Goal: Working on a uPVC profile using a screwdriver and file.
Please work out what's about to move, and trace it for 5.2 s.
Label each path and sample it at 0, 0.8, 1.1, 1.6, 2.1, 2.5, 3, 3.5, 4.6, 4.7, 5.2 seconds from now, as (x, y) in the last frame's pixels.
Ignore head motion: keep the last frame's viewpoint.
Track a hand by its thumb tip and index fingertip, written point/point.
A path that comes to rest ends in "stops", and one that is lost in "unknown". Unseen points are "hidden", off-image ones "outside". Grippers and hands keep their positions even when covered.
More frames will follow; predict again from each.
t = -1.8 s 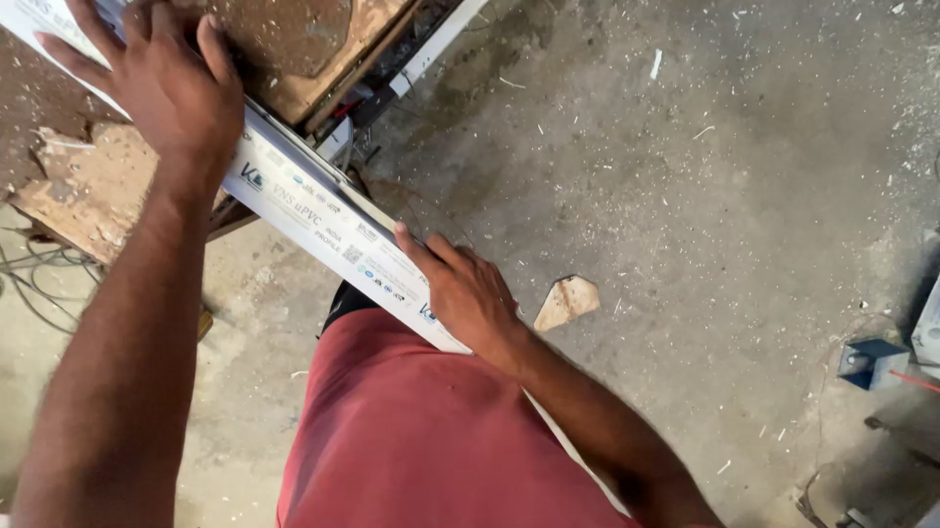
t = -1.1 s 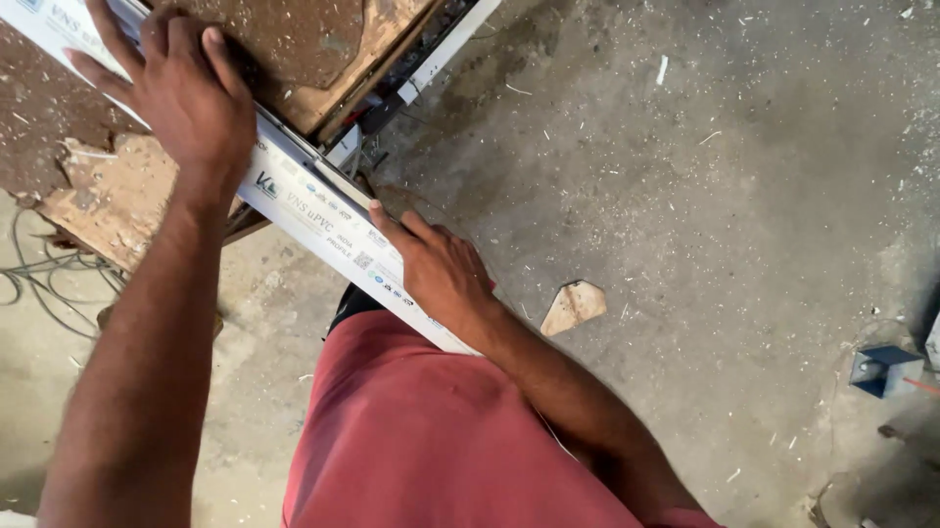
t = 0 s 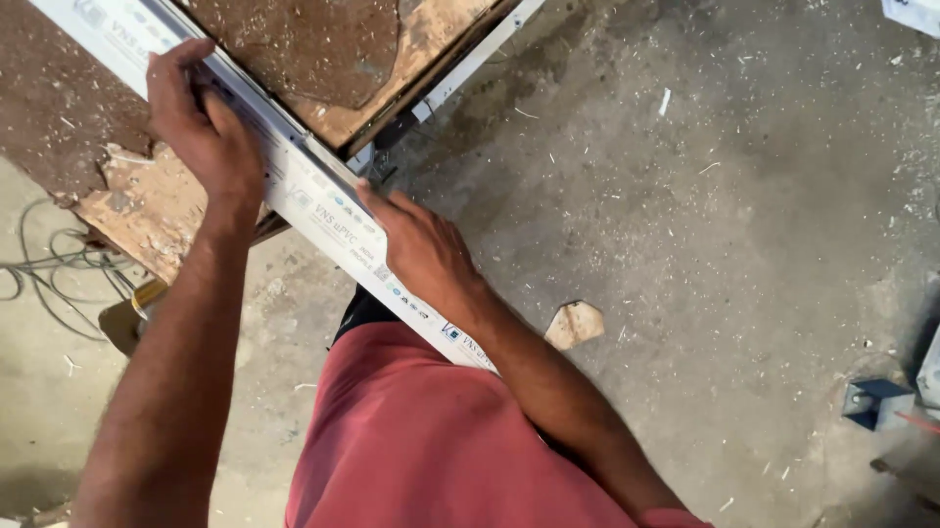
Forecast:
white uPVC profile with printed film: (286, 179) (289, 196) (290, 200) (346, 250) (384, 273) (409, 282) (373, 218) (308, 157) (320, 182) stops
flat metal file with blue and red handle: (385, 208) (471, 237) (543, 284) (620, 342) (678, 369) (672, 379) (566, 339) (534, 319) (554, 306) stops
left hand: (203, 99)/(208, 51) (329, 125)/(326, 124) (388, 227)/(383, 219) (564, 396)/(562, 378) (417, 252)/(388, 214) (624, 468)/(633, 438) (472, 242)/(490, 223) outside (204, 13)/(246, 11) (202, 14)/(245, 15) (211, 6)/(243, 25)
right hand: (397, 227)/(364, 179) (466, 260)/(469, 230) (537, 301)/(541, 274) (614, 351)/(616, 325) (669, 375)/(674, 352) (664, 388)/(666, 362) (566, 361)/(568, 329) (530, 335)/(530, 305) (551, 318)/(548, 288) (548, 312)/(543, 277) (517, 322)/(510, 279)

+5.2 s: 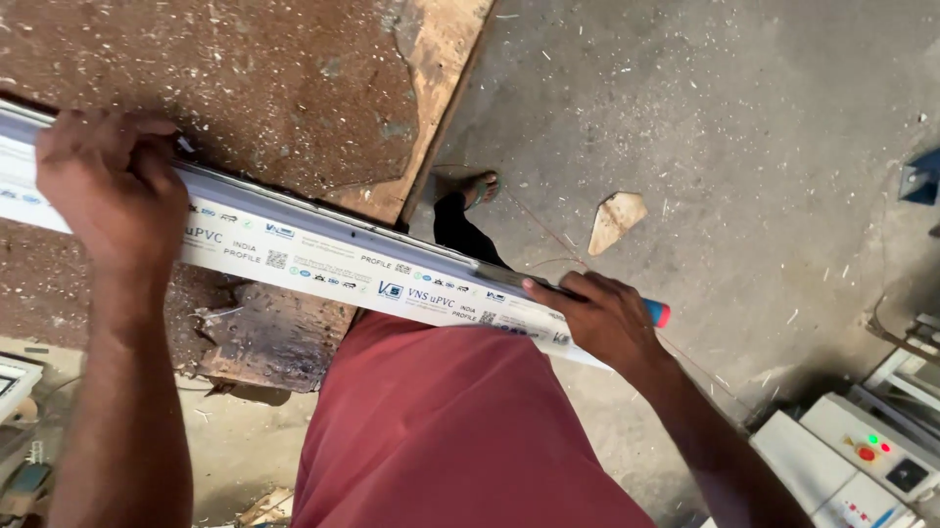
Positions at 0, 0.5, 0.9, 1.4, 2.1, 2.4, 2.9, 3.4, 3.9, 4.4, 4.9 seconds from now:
white uPVC profile with printed film: (308, 252) (296, 253) (307, 243) (280, 236) (218, 229) (209, 226) (160, 240) (256, 236) (258, 233) (246, 227) (236, 223)
flat metal file with blue and red handle: (573, 293) (555, 279) (465, 247) (421, 238) (361, 222) (450, 146) (540, 223) (499, 276) (457, 272) (402, 244) (409, 246)
left hand: (119, 148)/(159, 149) (127, 154)/(167, 148) (118, 157)/(157, 144) (102, 160)/(140, 140) (82, 152)/(110, 129) (70, 151)/(76, 116) (396, 288)/(413, 247) outside outside outside outside
right hand: (547, 316)/(525, 284) (545, 286)/(500, 273) (461, 262)/(409, 239) (416, 258)/(361, 229) (352, 232)/(294, 208) (433, 155)/(446, 75) (522, 244)/(545, 189) (510, 295)/(466, 270) (461, 286)/(418, 259) (404, 262)/(360, 233) (409, 267)/(366, 234)

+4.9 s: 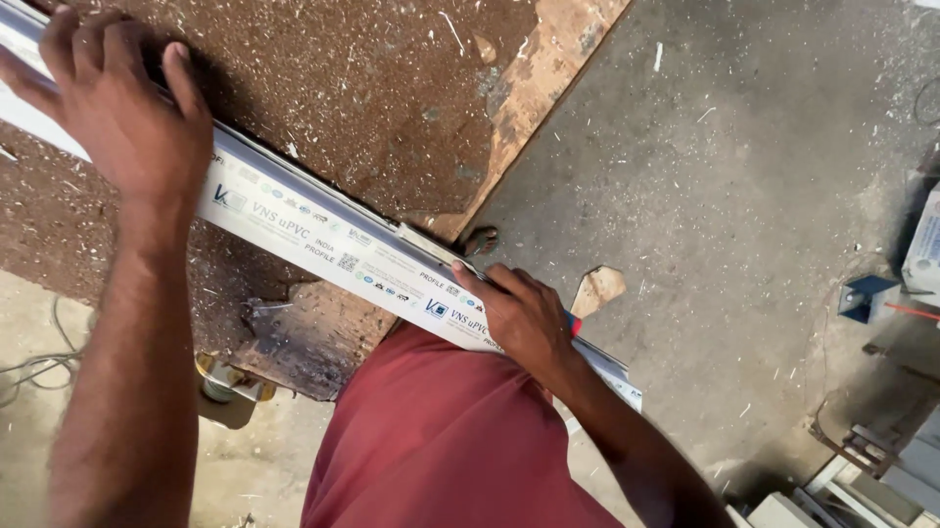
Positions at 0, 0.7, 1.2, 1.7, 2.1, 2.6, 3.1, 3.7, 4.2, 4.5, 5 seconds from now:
white uPVC profile with printed film: (323, 235) (324, 234) (319, 235) (314, 228) (310, 226) (323, 232) (382, 261) (405, 287) (433, 294) stops
flat metal file with blue and red handle: (489, 279) (486, 281) (452, 263) (443, 253) (427, 228) (600, 298) (590, 322) (646, 361) (681, 394) (673, 383) (642, 373)
left hand: (160, 66)/(150, 47) (151, 64)/(145, 43) (163, 68)/(142, 36) (153, 67)/(143, 40) (157, 74)/(145, 49) (424, 275)/(453, 239) (416, 305)/(406, 219) (541, 373)/(538, 327) (661, 352)/(658, 352) (637, 308)/(639, 319) (510, 139)/(535, 115)
right hand: (483, 297)/(457, 263) (486, 296)/(453, 262) (454, 278)/(420, 246) (441, 267)/(410, 235) (430, 242)/(399, 207) (582, 314)/(590, 302) (574, 338)/(579, 324) (635, 377)/(636, 361) (668, 398)/(684, 376) (662, 387)/(676, 364) (634, 372)/(639, 346)

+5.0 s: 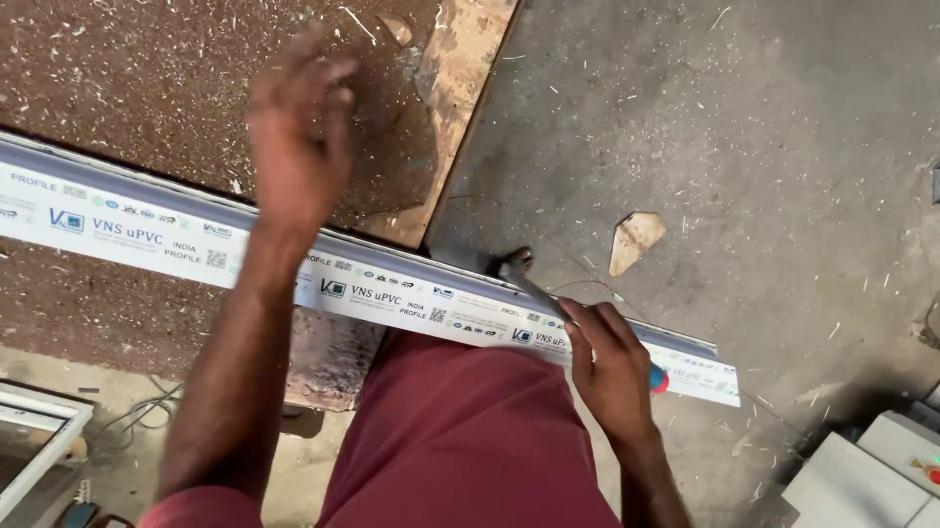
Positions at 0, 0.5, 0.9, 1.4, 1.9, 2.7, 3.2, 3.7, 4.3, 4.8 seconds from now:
white uPVC profile with printed film: (367, 282) (348, 273) (352, 272) (378, 284) (380, 282) (399, 290) (408, 289) (412, 289) (416, 290) (417, 296)
flat metal file with blue and red handle: (580, 326) (430, 269) (413, 270) (720, 375) (524, 303) (709, 371) (630, 334) (646, 341) (613, 307) (752, 354)
left hand: (332, 99)/(344, 64) (197, 151)/(205, 144) (205, 148)/(214, 143) (205, 162)/(219, 160) (213, 165)/(225, 161) (215, 187)/(231, 172) (214, 190)/(228, 177) (227, 188)/(237, 176) (229, 183)/(238, 173) (244, 173)/(248, 163)
right hand: (573, 326)/(571, 295) (433, 290)/(369, 244) (409, 291)/(352, 236) (686, 354)/(653, 313) (510, 321)/(462, 271) (689, 366)/(653, 325) (619, 347)/(571, 302) (623, 353)/(593, 307) (593, 327)/(556, 296) (711, 364)/(685, 341)

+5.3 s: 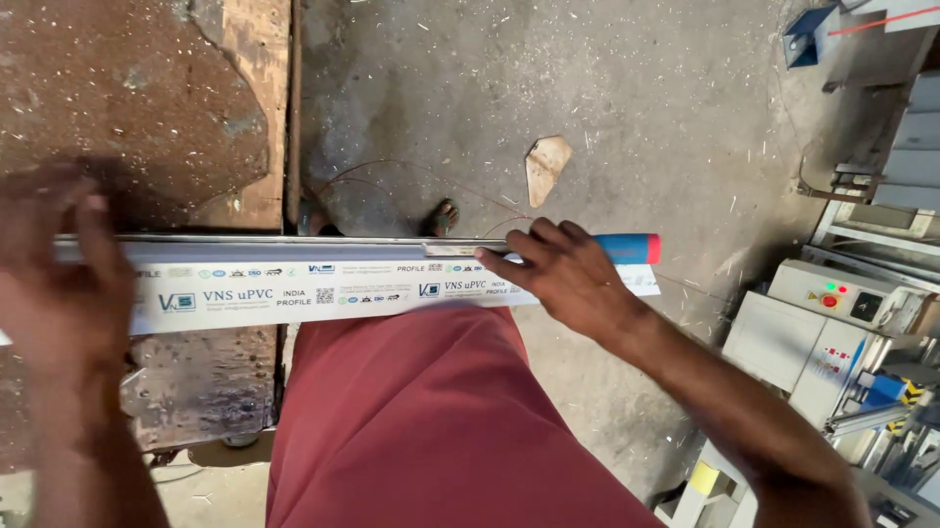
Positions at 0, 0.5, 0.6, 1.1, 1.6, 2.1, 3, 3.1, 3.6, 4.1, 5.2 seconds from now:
white uPVC profile with printed film: (311, 285) (334, 282) (332, 284) (339, 286) (356, 283) stops
flat metal file with blue and red handle: (540, 249) (746, 259) (710, 253) (540, 276) (715, 306) (590, 284) (650, 270) (598, 264) (551, 259) (728, 275) (708, 269)
right hand: (538, 271)/(486, 254) (691, 273)/(659, 257) (686, 266)/(648, 246) (521, 299)/(485, 265) (658, 302)/(642, 282) (577, 293)/(530, 266) (625, 274)/(577, 253) (583, 274)/(536, 255) (534, 275)/(488, 255) (692, 283)/(662, 267) (664, 284)/(641, 269)

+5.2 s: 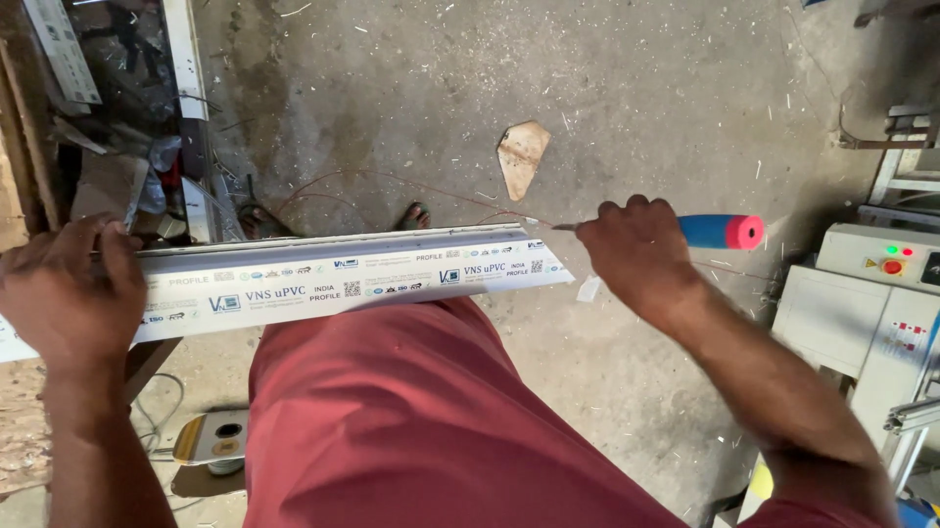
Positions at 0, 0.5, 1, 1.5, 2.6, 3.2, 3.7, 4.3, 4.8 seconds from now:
flat metal file with blue and red handle: (656, 230) (545, 239) (552, 247) (529, 247) (577, 242) (546, 246) (634, 253) (571, 249) (566, 243)
right hand: (608, 253)/(586, 240) (526, 258)/(489, 250) (534, 262)/(491, 251) (510, 262)/(459, 244) (543, 254)/(508, 238) (526, 256)/(472, 240) (611, 252)/(561, 241) (547, 256)/(503, 239) (552, 256)/(498, 241)

